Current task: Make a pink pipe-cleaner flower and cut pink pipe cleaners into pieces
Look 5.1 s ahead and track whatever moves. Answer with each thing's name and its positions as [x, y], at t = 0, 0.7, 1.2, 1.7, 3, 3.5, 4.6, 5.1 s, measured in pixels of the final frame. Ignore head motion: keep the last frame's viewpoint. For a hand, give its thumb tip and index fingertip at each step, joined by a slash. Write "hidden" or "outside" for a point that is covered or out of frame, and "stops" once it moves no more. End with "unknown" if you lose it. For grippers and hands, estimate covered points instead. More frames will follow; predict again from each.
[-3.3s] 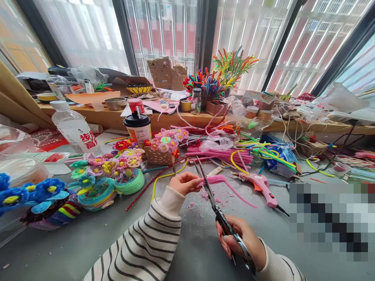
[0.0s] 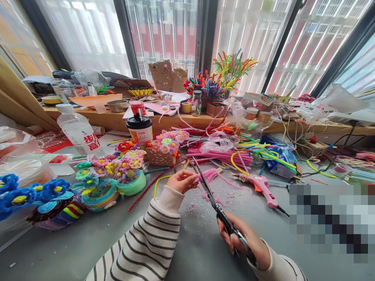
black-handled scissors: [218, 208] [219, 209] [215, 208] [216, 211] [220, 209] [246, 223] [289, 234] [289, 234]
folded pink pipe cleaner bunch: [211, 173] [213, 173] [213, 173] [212, 178] [202, 169] [207, 175] [208, 184] [211, 183]
left hand: [199, 177]/[194, 177] [200, 178]/[195, 178] [198, 179]/[194, 178] [201, 182]/[196, 182] [194, 174]/[188, 173] [195, 175]/[190, 174] [200, 182]/[196, 180] [205, 185]/[200, 183]
right hand: [231, 238]/[224, 234] [226, 235]/[225, 233] [233, 236]/[220, 231] [222, 245]/[223, 238] [226, 233]/[223, 227] [262, 266]/[259, 251] [214, 182]/[210, 181] [212, 181]/[214, 183]

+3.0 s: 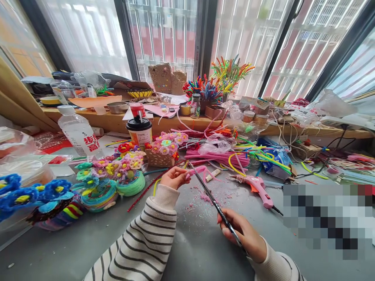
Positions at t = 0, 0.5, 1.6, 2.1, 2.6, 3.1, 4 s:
black-handled scissors: [218, 208] [242, 222] [280, 228] [280, 228] [253, 214] [255, 215] hidden
folded pink pipe cleaner bunch: [200, 169] [206, 176] [207, 184] [209, 184] [205, 170] [201, 165] [198, 164]
left hand: [192, 175]/[187, 174] [194, 176]/[189, 175] [199, 182]/[194, 181] [204, 185]/[198, 184] [195, 177]/[191, 176] [190, 174]/[186, 173] [188, 172]/[184, 171]
right hand: [224, 231]/[221, 227] [258, 263]/[255, 249] [212, 182]/[208, 182] [211, 181]/[212, 184] [253, 217]/[258, 219] [274, 243]/[270, 237] unknown

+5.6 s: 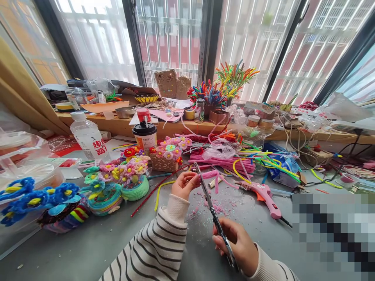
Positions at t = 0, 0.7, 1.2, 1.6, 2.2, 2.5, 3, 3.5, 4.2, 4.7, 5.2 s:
folded pink pipe cleaner bunch: [211, 174] [215, 175] [217, 175] [217, 180] [218, 178] [219, 178] [220, 177] [217, 179] [216, 180] [210, 173] [212, 173]
right hand: [212, 240]/[215, 238] [210, 235]/[213, 234] [221, 245]/[219, 239] [215, 246]/[220, 243] [227, 250]/[220, 240] [219, 246]/[222, 243] [222, 248]/[223, 240] [217, 244]/[222, 240] [217, 242]/[220, 236] [229, 248]/[219, 234] [231, 244]/[223, 234]

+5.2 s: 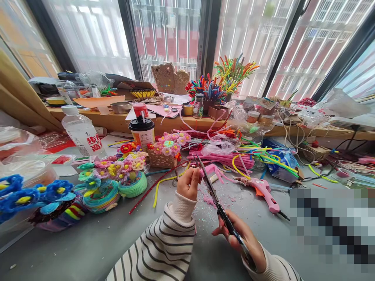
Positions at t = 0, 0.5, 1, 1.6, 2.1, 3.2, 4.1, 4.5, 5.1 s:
folded pink pipe cleaner bunch: [212, 169] [215, 172] [216, 172] [215, 175] [214, 176] [210, 171] [214, 176] [215, 178] [217, 179]
left hand: [198, 172]/[200, 183] [201, 173]/[201, 184] [203, 175]/[204, 186] [203, 175]/[204, 187] [204, 175]/[203, 186] [200, 173]/[201, 184] [203, 174]/[203, 187] [203, 174]/[202, 187] [205, 175]/[203, 189]
right hand: [231, 239]/[222, 230] [230, 238]/[223, 231] [233, 237]/[221, 230] [226, 249]/[222, 233] [227, 239]/[218, 229] [232, 241]/[220, 225] [237, 241]/[225, 231] [228, 237]/[226, 233] [228, 237]/[227, 232]

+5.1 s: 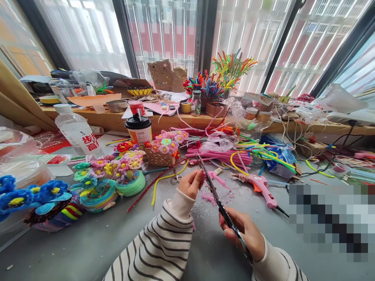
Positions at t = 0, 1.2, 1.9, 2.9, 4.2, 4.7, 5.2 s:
folded pink pipe cleaner bunch: [214, 176] [214, 176] [213, 175] [212, 164] [213, 174] [213, 177] [215, 178]
left hand: [203, 172]/[201, 187] [205, 173]/[202, 185] [202, 171]/[200, 185] [194, 168]/[196, 180] [201, 172]/[200, 184] [200, 172]/[199, 183] [203, 174]/[200, 186]
right hand: [225, 233]/[224, 228] [215, 240]/[221, 233] [228, 238]/[222, 228] [232, 242]/[223, 231] [222, 238]/[225, 233] [218, 236]/[222, 233] [219, 234]/[222, 230]

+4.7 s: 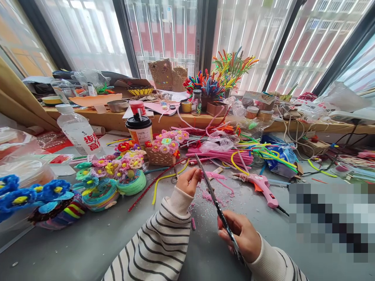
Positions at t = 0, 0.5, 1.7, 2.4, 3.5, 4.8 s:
black-handled scissors: [219, 210] [216, 210] [221, 207] [279, 231] [276, 235] [276, 235]
folded pink pipe cleaner bunch: [214, 176] [215, 178] [208, 186] stops
short pink pipe cleaner piece: [193, 224] [193, 224] [193, 224] [193, 224] hidden [236, 206]
left hand: [201, 171]/[200, 182] [203, 173]/[201, 185] [189, 172]/[186, 181] [190, 178]/[188, 182] [194, 180]/[194, 181] [193, 178]/[196, 173]
right hand: [218, 235]/[222, 232] [219, 233]/[222, 229] [226, 226]/[221, 225] [302, 255]/[292, 244] [197, 212]/[195, 215] [238, 207]/[233, 198]

